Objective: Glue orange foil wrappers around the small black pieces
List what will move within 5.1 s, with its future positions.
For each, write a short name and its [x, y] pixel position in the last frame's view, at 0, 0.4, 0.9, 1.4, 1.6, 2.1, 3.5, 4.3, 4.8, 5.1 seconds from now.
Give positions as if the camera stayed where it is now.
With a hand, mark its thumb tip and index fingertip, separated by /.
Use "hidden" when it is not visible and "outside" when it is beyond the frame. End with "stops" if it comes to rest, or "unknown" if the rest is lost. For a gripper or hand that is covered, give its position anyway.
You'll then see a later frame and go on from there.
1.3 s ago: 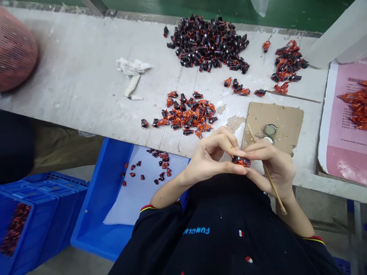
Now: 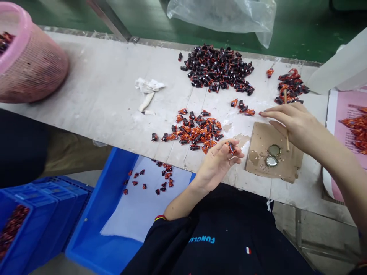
thin wooden stick: [287, 122] [276, 114] [313, 148] [313, 167] [314, 173] [304, 194] [289, 186] stops
small black and orange piece: [232, 147] [224, 149] hidden hidden hidden hidden hidden hidden hidden hidden
small black and orange piece: [263, 114] [269, 109] [295, 137] [310, 164] [310, 171] [262, 178] [265, 176] [260, 171] stops
left hand: [229, 145]/[236, 145] [221, 144]/[227, 145] [194, 128]/[191, 120] [199, 131]/[197, 123] [213, 141]/[213, 132] [270, 192]/[271, 175] [278, 184]/[288, 178] [268, 174]/[278, 172] [267, 177]/[273, 166] [270, 180]/[272, 172]
right hand: [269, 122]/[257, 117] [265, 112]/[259, 111] [305, 127]/[288, 126] [323, 159]/[294, 149] [320, 166]/[296, 157] [262, 184]/[272, 178] [258, 172]/[267, 171] [252, 169]/[264, 171] stops

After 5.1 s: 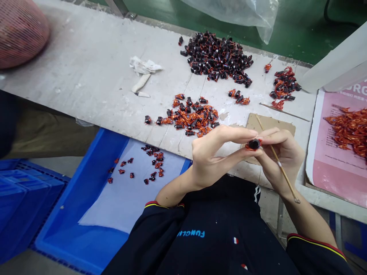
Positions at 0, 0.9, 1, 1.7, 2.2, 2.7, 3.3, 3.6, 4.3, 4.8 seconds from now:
thin wooden stick: [278, 160] [279, 158] [279, 158] [277, 156] [274, 157] [273, 157] [268, 107] [236, 137] [250, 157] [246, 150]
small black and orange piece: [253, 144] [250, 139] [251, 140] [253, 142] [254, 142] [253, 142] [197, 115] [202, 134] [234, 143] [228, 140]
left hand: [262, 153]/[266, 137] [263, 156]/[256, 129] [262, 154]/[258, 129] [270, 164]/[258, 133] [261, 150]/[265, 128] [261, 151]/[264, 129] [204, 120]/[193, 111] [212, 141]/[206, 129] [206, 122]/[210, 116] [220, 139]/[233, 130]
right hand: [245, 148]/[257, 146] [246, 144]/[257, 146] [247, 144]/[257, 145] [247, 144]/[259, 145] [246, 144]/[258, 145] [246, 145]/[257, 144] [252, 107]/[251, 103] [219, 137]/[213, 122] [232, 150]/[230, 141] [231, 146]/[226, 137]

